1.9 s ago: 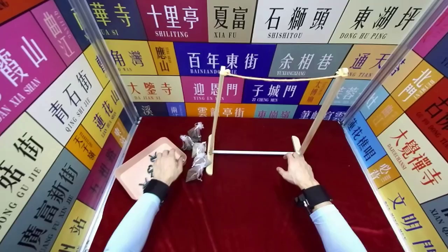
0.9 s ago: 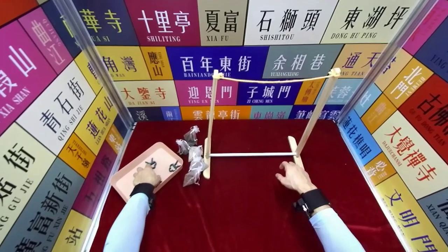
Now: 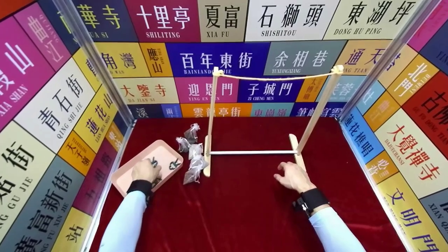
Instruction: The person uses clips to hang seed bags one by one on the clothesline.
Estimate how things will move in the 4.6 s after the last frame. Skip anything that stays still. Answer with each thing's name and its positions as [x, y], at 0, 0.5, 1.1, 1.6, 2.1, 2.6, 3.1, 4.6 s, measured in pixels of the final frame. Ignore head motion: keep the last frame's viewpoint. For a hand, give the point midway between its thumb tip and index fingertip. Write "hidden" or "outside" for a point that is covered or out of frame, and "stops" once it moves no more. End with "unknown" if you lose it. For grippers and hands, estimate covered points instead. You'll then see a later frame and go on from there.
dark green clip: hidden [169, 154] [206, 149] [231, 153] [234, 152] [246, 152] [248, 158] [234, 157]
mesh bag of brown seeds: [191, 176] [191, 176] [191, 176] hidden hidden hidden [194, 178] [209, 164]
left hand: [161, 164] [178, 149] [211, 143] [233, 145] [231, 145] [204, 152] [198, 163] [211, 149]
right hand: [281, 169] [271, 164] [256, 154] [240, 153] [243, 154] [255, 153] [258, 159] [246, 156]

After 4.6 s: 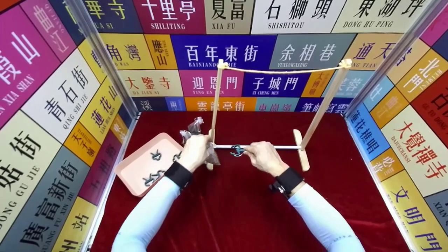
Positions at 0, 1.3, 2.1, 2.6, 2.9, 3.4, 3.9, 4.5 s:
dark green clip: [237, 150] [247, 81] [241, 67] [240, 73] [239, 76] [241, 91] stops
mesh bag of brown seeds: [212, 157] [231, 101] [234, 90] [236, 93] [234, 96] [231, 101] [241, 105] [241, 105]
left hand: [215, 142] [233, 81] [234, 69] [238, 70] [240, 73] [236, 79] [217, 99] [173, 127]
right hand: [249, 150] [266, 82] [260, 67] [253, 74] [250, 81] [257, 100] [270, 117] [287, 135]

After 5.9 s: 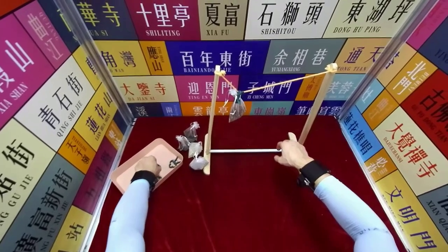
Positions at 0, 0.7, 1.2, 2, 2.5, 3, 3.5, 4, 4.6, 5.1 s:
dark green clip: hidden [166, 149] [189, 145] [231, 148] [239, 149] [252, 151] [265, 154] stops
white mesh seed bag: [198, 163] [198, 163] [198, 163] hidden hidden hidden [201, 166] [206, 167] [216, 162] [253, 141]
left hand: [161, 164] [174, 148] [197, 144] [237, 142] [241, 143] [219, 149] [210, 155] [208, 163] [220, 152] [252, 123]
right hand: [281, 150] [279, 148] [270, 149] [250, 149] [246, 150] [263, 151] [277, 154] stops

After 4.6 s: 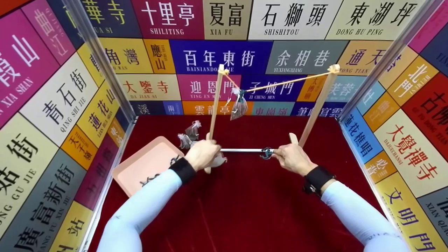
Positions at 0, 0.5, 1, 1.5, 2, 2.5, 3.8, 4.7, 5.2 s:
dark green clip: [267, 153] [265, 154] [263, 151] [267, 100] [256, 90] [261, 88] [256, 101] stops
white mesh seed bag: [217, 160] [255, 139] [254, 103] [252, 105] [250, 107] [251, 107] [250, 114] stops
left hand: [221, 151] [254, 122] [254, 86] [253, 85] [252, 86] [253, 86] [255, 94] [222, 108] [183, 126]
right hand: [276, 151] [276, 152] [274, 150] [280, 101] [269, 88] [269, 84] [264, 103] [281, 124] [292, 132]

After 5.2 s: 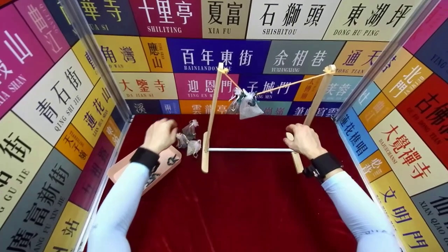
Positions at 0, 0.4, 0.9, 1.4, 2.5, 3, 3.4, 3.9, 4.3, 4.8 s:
dark green clip: [153, 177] [153, 177] [152, 176] [151, 174] [157, 154] [191, 143] [222, 145] [240, 148] [250, 148] [265, 156]
left hand: [181, 125] [165, 151] [158, 171] [155, 169] [164, 150] [198, 139] [228, 140] [247, 141] [226, 142] [199, 141]
right hand: [289, 131] [288, 135] [286, 139] [285, 142] [282, 150] [270, 150] [256, 152] [249, 148] [259, 150] [276, 156]

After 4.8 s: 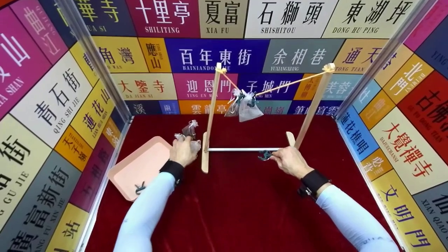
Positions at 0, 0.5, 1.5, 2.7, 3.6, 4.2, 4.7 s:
dark green clip: [265, 155] [267, 156] [270, 158] [271, 90] [266, 101] stops
mesh bag of pale seeds: [195, 147] [198, 147] [268, 143] [260, 108] [262, 116] stops
left hand: [198, 142] [201, 141] [275, 120] [264, 88] [267, 89] [213, 111] [175, 146]
right hand: [276, 156] [279, 157] [281, 158] [288, 89] [281, 108] [291, 124] [295, 135]

